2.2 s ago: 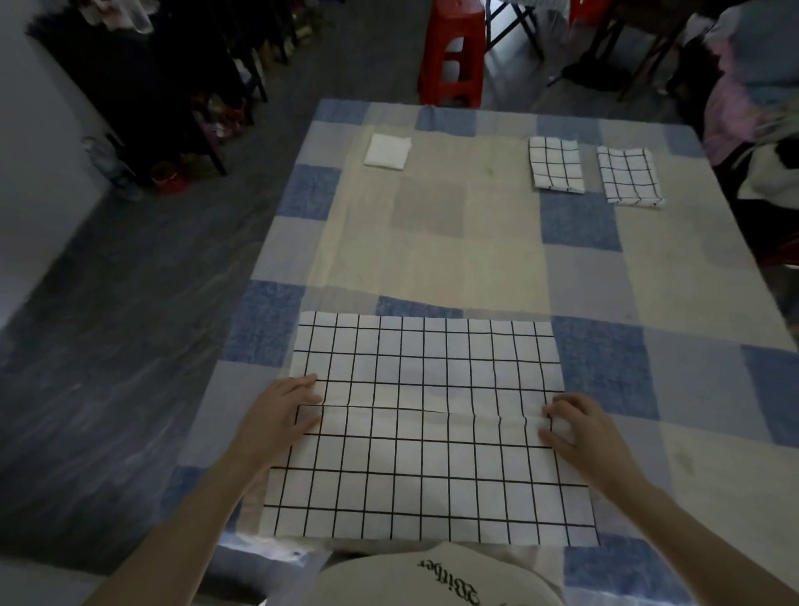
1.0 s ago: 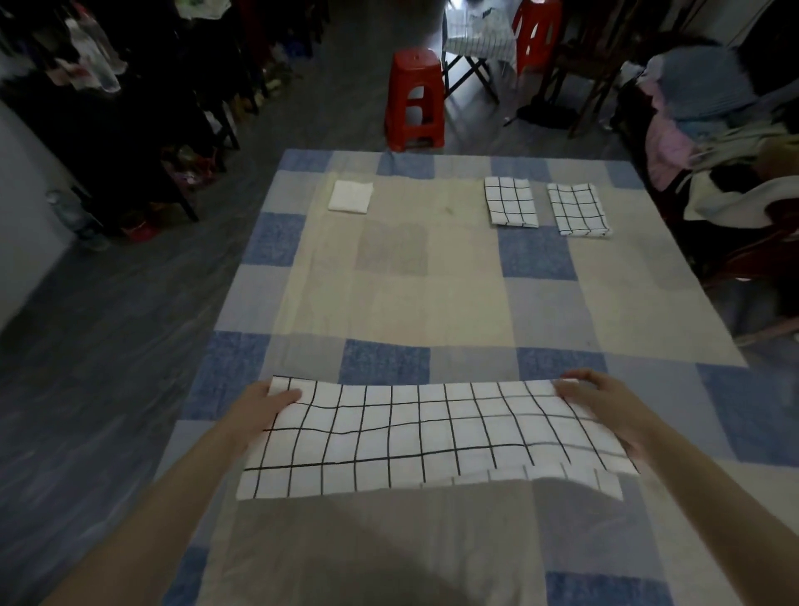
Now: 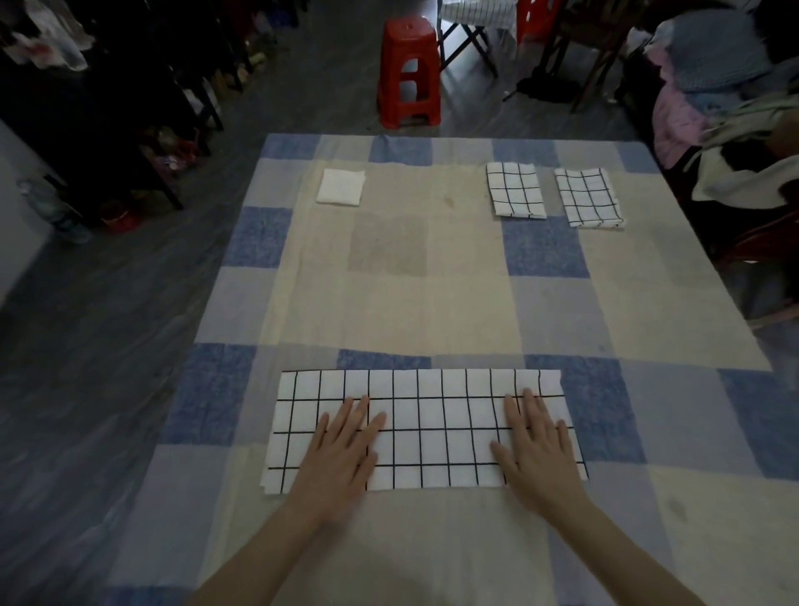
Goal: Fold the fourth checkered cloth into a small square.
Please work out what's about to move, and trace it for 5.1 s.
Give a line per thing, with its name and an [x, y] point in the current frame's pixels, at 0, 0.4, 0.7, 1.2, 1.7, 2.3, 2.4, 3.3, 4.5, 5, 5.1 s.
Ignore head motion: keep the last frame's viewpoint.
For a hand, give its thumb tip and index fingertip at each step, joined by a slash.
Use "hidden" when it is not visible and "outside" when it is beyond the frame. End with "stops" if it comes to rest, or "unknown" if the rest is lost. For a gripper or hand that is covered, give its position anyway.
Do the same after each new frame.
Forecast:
left hand: [371, 449]/[379, 411] [364, 440]/[374, 403] [361, 432]/[371, 396] [368, 444]/[373, 420] [389, 420]/[395, 390] [375, 418]/[378, 382] [375, 423]/[376, 384] [433, 418]/[436, 381] [384, 420]/[374, 381] [323, 398]/[315, 370] [343, 383]/[350, 352]
right hand: [499, 441]/[514, 394] [491, 447]/[514, 400] [486, 442]/[514, 392] [496, 453]/[518, 401] [456, 414]/[463, 380] [429, 419]/[440, 374] [430, 416]/[442, 371] [436, 418]/[447, 373] [496, 402]/[504, 369] [528, 392]/[542, 386] [533, 391]/[541, 379]

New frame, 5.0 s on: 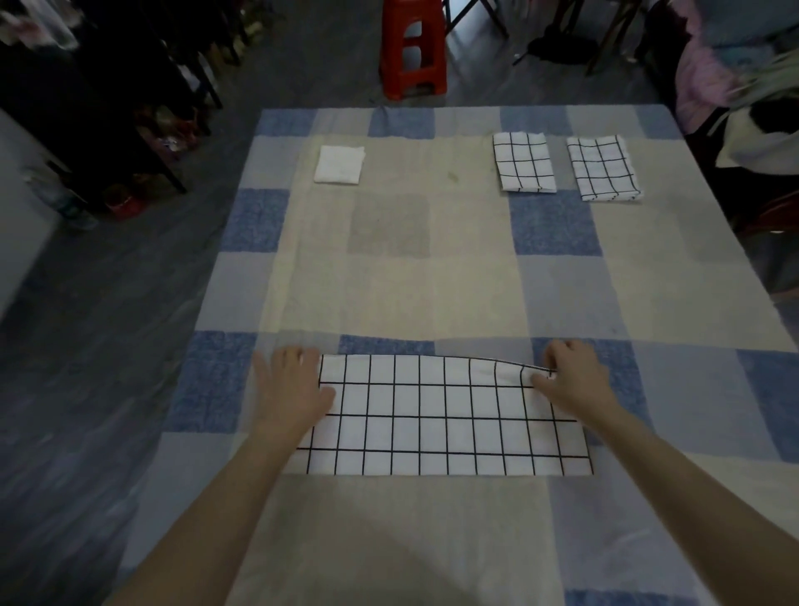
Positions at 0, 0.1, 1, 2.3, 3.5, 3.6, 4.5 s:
white checkered cloth: [431, 415] [430, 414] [553, 376] [459, 380] [423, 417] stops
left hand: [325, 385]/[316, 356] [344, 370]/[351, 338] [476, 362]/[486, 367] [426, 425]/[429, 431] [374, 452]/[373, 469] [370, 453]/[369, 471] [376, 452]/[364, 467]
right hand: [534, 376]/[549, 370] [540, 375]/[548, 363] [660, 253]/[687, 204] [511, 439]/[509, 445] [474, 420]/[485, 435] [473, 420]/[481, 434] [481, 435]/[483, 415]

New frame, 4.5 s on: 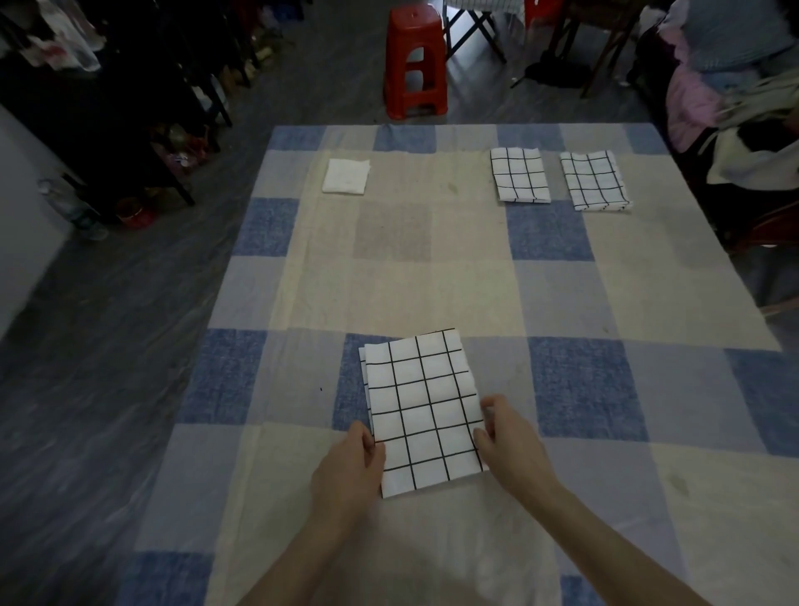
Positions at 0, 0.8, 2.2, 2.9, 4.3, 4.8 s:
white checkered cloth: [424, 411] [419, 399] [425, 410] [417, 396] [417, 369] [416, 366]
left hand: [380, 442]/[368, 455] [432, 452]/[422, 405] [380, 432]/[389, 411] [381, 444]/[387, 408] [368, 398]/[369, 388] [372, 399]/[383, 369]
right hand: [480, 427]/[482, 408] [439, 435]/[438, 398] [482, 440]/[457, 384] [445, 408]/[456, 409] [453, 379]/[463, 387] [453, 364]/[473, 378]

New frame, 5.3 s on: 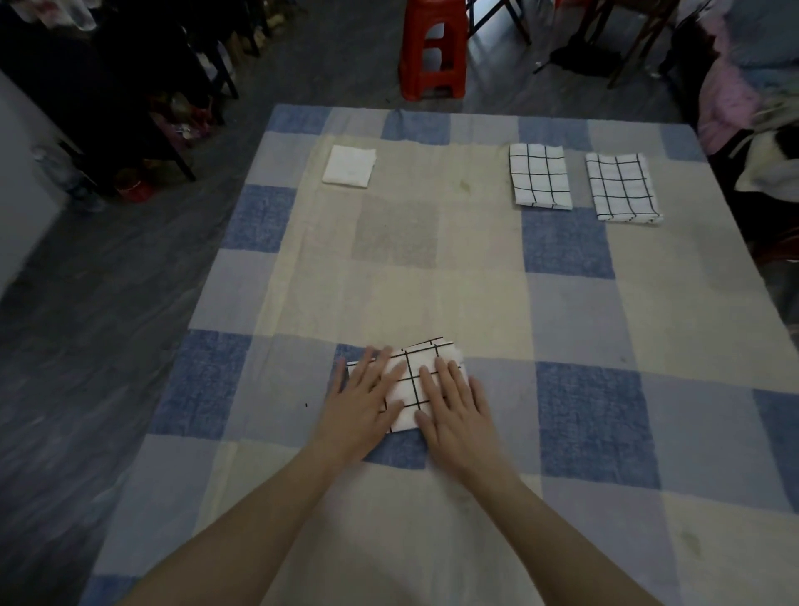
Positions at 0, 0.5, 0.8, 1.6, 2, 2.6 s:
white checkered cloth: [411, 385] [423, 417] [424, 422] [432, 339] [442, 235] [439, 167]
left hand: [397, 397]/[400, 362] [397, 416]/[383, 415] [393, 419]/[391, 402] [393, 329]/[397, 303] [392, 318]/[386, 285] [393, 320]/[386, 285]
right hand: [422, 405]/[429, 371] [478, 416]/[493, 422] [439, 433]/[452, 438] [466, 328]/[461, 336] [470, 223]/[468, 231] [436, 179]/[445, 160]

